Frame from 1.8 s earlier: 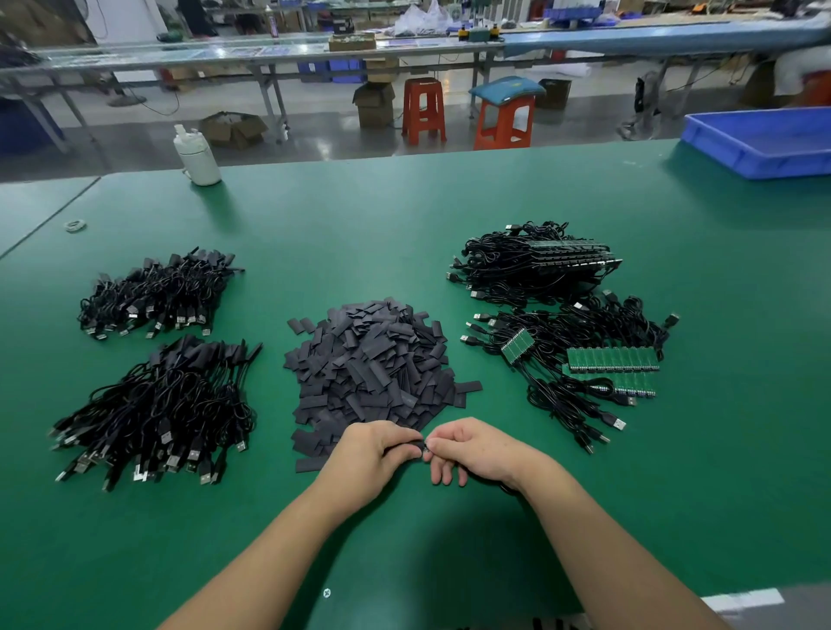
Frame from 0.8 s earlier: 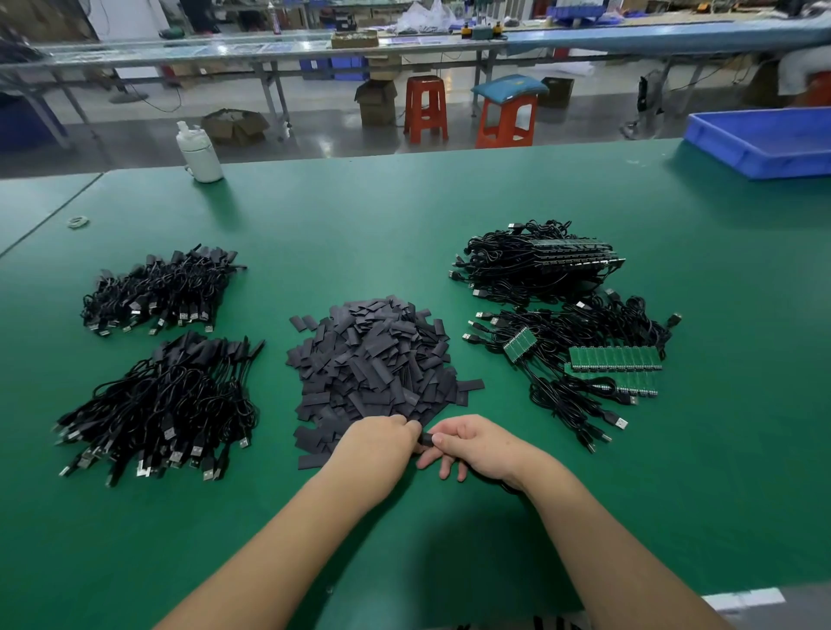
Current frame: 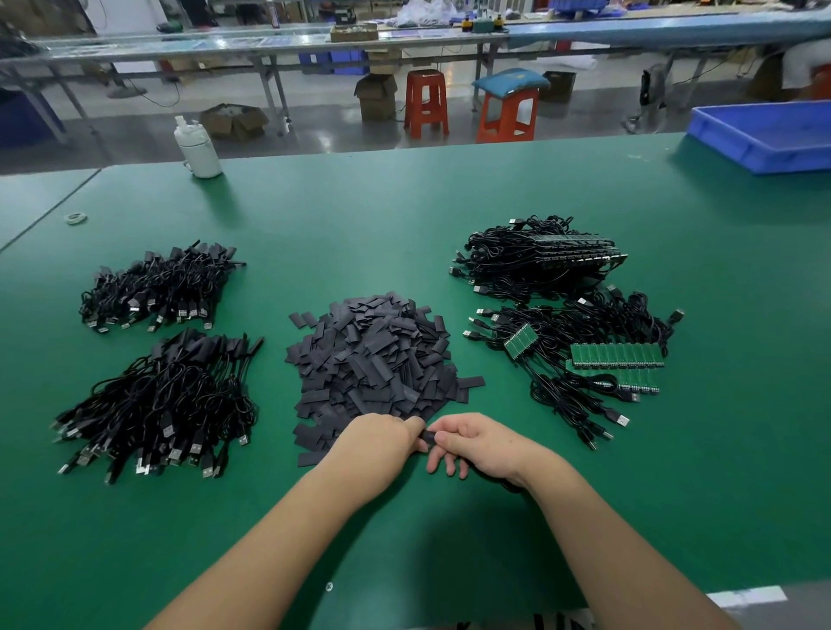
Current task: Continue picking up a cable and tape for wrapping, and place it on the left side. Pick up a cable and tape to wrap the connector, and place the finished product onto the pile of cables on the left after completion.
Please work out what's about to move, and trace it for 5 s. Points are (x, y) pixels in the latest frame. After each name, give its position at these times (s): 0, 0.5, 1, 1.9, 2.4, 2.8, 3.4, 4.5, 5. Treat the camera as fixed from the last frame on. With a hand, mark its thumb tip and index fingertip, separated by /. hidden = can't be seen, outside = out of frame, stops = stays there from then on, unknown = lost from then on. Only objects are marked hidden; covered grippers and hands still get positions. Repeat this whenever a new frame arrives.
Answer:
black USB cable: (432, 439) (432, 441) (459, 454) (198, 398) hidden hidden hidden hidden hidden
black USB cable: hidden hidden hidden hidden hidden hidden hidden (464, 411) (476, 462)
green circuit board strip with black cables: (561, 384) (561, 384) (561, 384) (578, 380) (534, 386) (492, 410) (484, 410) (539, 382) (539, 382)
dark gray sleeve: (427, 438) (428, 440) (420, 394) hidden hidden hidden hidden hidden hidden
left hand: (426, 437)/(410, 431) (423, 440)/(415, 430) (424, 409)/(443, 412) (225, 375)/(204, 373) (280, 384)/(283, 379) (459, 371)/(453, 359) (457, 365)/(453, 378) (427, 369)/(423, 374) (322, 391)/(321, 379)
right hand: (435, 433)/(424, 442) (434, 435)/(424, 448) (414, 388)/(406, 389) (508, 343)/(517, 335) (502, 344)/(510, 338) (462, 357)/(470, 363) (462, 351)/(464, 350) (432, 369)/(427, 398) (415, 409)/(403, 418)

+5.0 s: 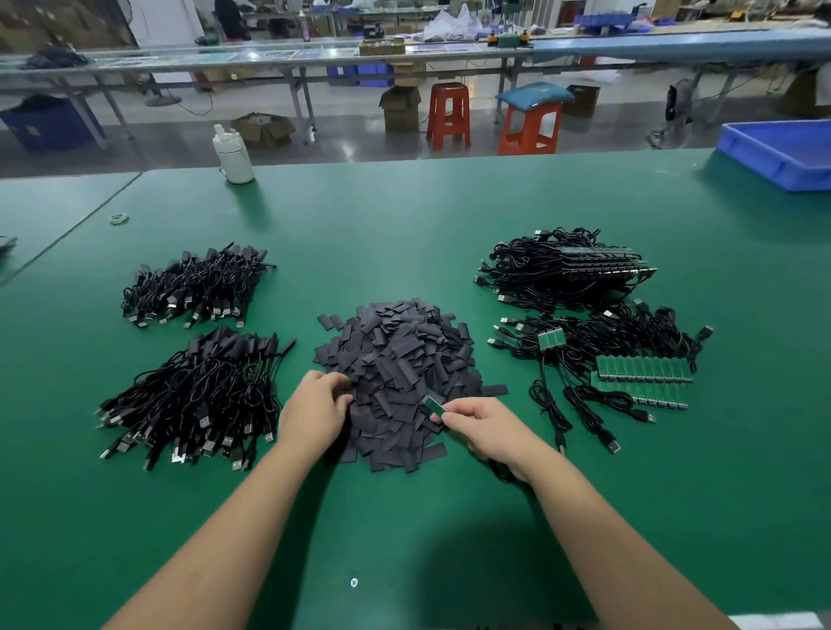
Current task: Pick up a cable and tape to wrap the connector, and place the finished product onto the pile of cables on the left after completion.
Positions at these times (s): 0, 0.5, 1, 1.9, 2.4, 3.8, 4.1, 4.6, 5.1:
black USB cable: (501, 468) (498, 473) (505, 481) (502, 481) (503, 484) (501, 478) (526, 491) (523, 491) (526, 498)
dark gray sleeve: (343, 391) (354, 392) (409, 426) (419, 423) (423, 431) (431, 438) (435, 434) stops
left hand: (349, 392)/(348, 380) (367, 391)/(367, 394) (410, 427)/(417, 412) (416, 424)/(423, 412) (423, 429)/(429, 414) (434, 442)/(440, 431) (435, 436)/(438, 421) (439, 428)/(442, 412) (442, 435)/(441, 419)
right hand: (441, 413)/(430, 421) (448, 429)/(441, 446) (444, 424)/(452, 447) (446, 419)/(454, 447) (443, 430)/(454, 454) (440, 436)/(444, 459) (443, 428)/(441, 447) (445, 422)/(436, 439) (448, 428)/(457, 453)

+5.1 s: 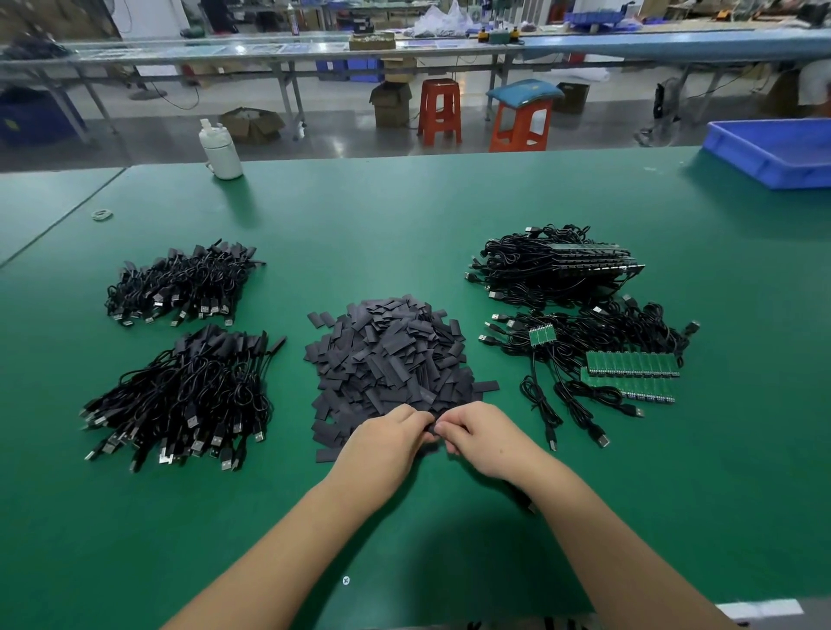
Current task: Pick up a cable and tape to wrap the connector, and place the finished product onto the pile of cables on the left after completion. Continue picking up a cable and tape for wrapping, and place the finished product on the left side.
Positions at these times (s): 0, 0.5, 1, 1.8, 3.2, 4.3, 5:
black USB cable: (517, 494) (457, 447) (344, 457) hidden hidden hidden hidden
black USB cable: hidden hidden hidden hidden (493, 442) (531, 441) (540, 446)
green circuit board strip with black cables: (558, 387) (558, 387) (558, 387) (534, 405) (537, 348) (551, 388) (551, 388)
dark gray sleeve: (430, 427) (430, 383) (368, 387) hidden hidden hidden hidden
dark gray sleeve: hidden hidden hidden hidden hidden (354, 408) (337, 423)
left hand: (434, 432)/(433, 415) (428, 411)/(424, 383) (379, 385)/(377, 393) (344, 380)/(351, 366) (451, 380)/(450, 390) (355, 408)/(363, 398) (346, 427)/(344, 418)
right hand: (440, 425)/(448, 449) (436, 388)/(428, 394) (478, 360)/(481, 355) (505, 354)/(518, 345) (560, 324)/(548, 322) (445, 411)/(455, 442) (445, 418)/(437, 439)

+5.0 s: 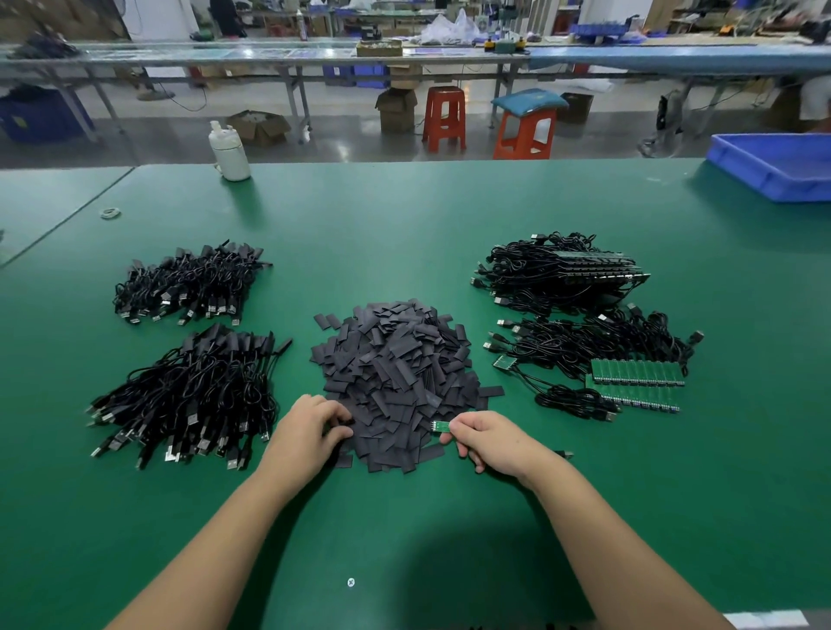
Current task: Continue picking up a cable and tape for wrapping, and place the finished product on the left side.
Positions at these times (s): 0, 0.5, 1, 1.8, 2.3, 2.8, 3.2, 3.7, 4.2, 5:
black USB cable: (545, 452) (549, 450) (551, 451) (548, 447) (546, 449) (540, 453) (449, 439) (448, 439) (447, 436) (453, 431)
dark gray sleeve: (343, 425) (376, 392) (423, 426) (432, 413) (433, 422) (434, 427) (435, 435) (439, 437) (441, 436) (445, 431)
left hand: (352, 429)/(350, 420) (374, 385)/(387, 385) (423, 423)/(428, 410) (424, 416)/(436, 405) (426, 425)/(443, 417) (432, 433)/(445, 423) (435, 431)/(443, 415) (438, 442)/(441, 426) (440, 442)/(447, 426) (441, 437)/(443, 419)
right hand: (451, 422)/(442, 443) (451, 420)/(447, 445) (450, 422)/(447, 447) (465, 424)/(457, 407) (472, 441)/(453, 415) (457, 438)/(445, 416) (446, 428)/(440, 440) (448, 431)/(440, 444) (450, 434)/(439, 441) (460, 426)/(448, 442)

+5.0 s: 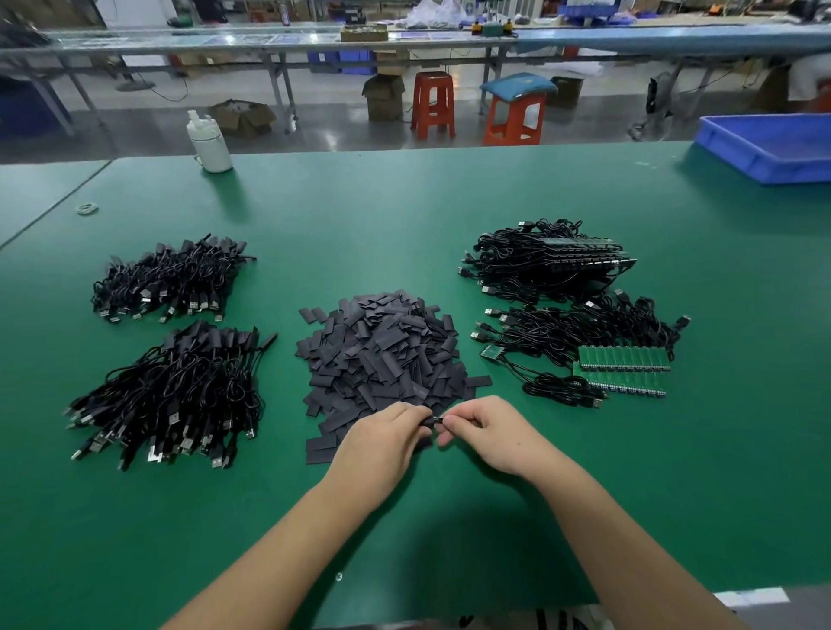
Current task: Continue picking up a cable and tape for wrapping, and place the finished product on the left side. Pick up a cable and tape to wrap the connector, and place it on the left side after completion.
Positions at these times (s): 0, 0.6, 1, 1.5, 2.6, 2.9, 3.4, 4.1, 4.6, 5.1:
black USB cable: (438, 422) (438, 429) (438, 430) (484, 438) (257, 374) (261, 364) (253, 403) stops
black USB cable: hidden hidden hidden hidden hidden hidden hidden hidden (527, 392) (549, 449)
green circuit board strip with black cables: (544, 383) (544, 383) (544, 383) (544, 383) (520, 413) (551, 410) (511, 399) (492, 397) (583, 353) (530, 352)
dark gray sleeve: (430, 422) (432, 429) (434, 430) (441, 376) (273, 353) stops
left hand: (427, 428)/(429, 411) (429, 440)/(431, 423) (426, 437)/(428, 423) (430, 401)/(430, 370) (257, 386)/(241, 381) (270, 382)/(252, 382) (458, 381)/(460, 374) (476, 370)/(473, 382) (480, 370)/(479, 380) (516, 376)/(513, 377)
right hand: (446, 417)/(435, 433) (445, 424)/(444, 450) (446, 422)/(456, 450) (454, 371)/(441, 384) (480, 377)/(510, 385) (458, 403)/(464, 405) (481, 364)/(479, 361) (491, 374)/(483, 367) (583, 308)/(582, 295) (523, 349)/(513, 340)

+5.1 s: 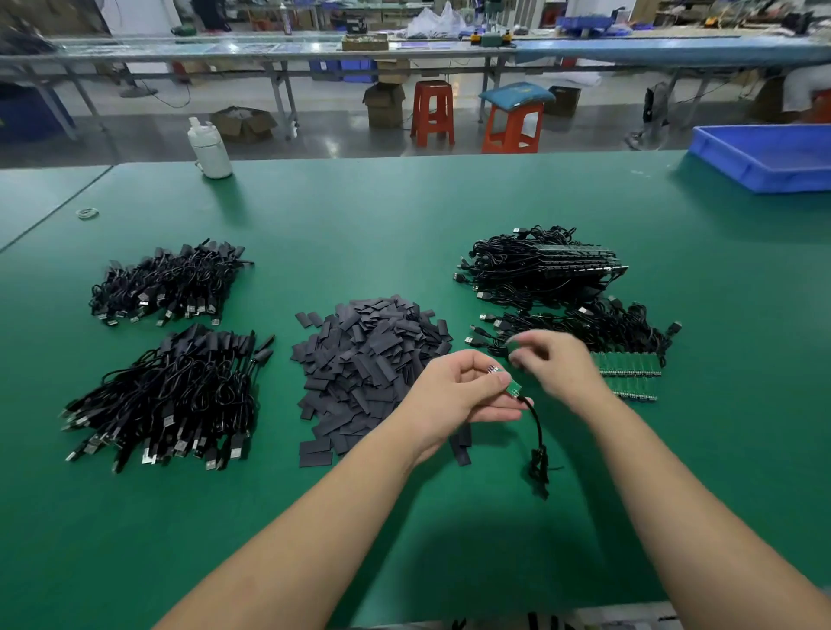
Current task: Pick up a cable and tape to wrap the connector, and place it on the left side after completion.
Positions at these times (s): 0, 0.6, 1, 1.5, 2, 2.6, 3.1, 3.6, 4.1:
black USB cable: (538, 452) (504, 439) (494, 454) (504, 457) (503, 455) (527, 465) (421, 434) stops
green circuit board strip with black cables: (522, 357) (521, 378) stops
dark gray sleeve: hidden hidden (324, 441) (323, 408) (393, 437) (391, 439) (395, 435) (395, 427) (395, 424)
left hand: (506, 380)/(503, 381) (430, 398)/(429, 400) (342, 462)/(339, 432) (330, 406)/(334, 403) (382, 440)/(393, 426) (377, 438)/(393, 430) (392, 445)/(401, 424) (387, 432)/(400, 418) (389, 432)/(398, 413)
right hand: (515, 354)/(505, 345) (456, 406)/(453, 423) (438, 432)/(431, 452) (414, 432)/(404, 453) (415, 436)/(422, 465) (418, 437)/(405, 434) (426, 438)/(420, 431) (427, 430)/(420, 424) (426, 430)/(420, 423)

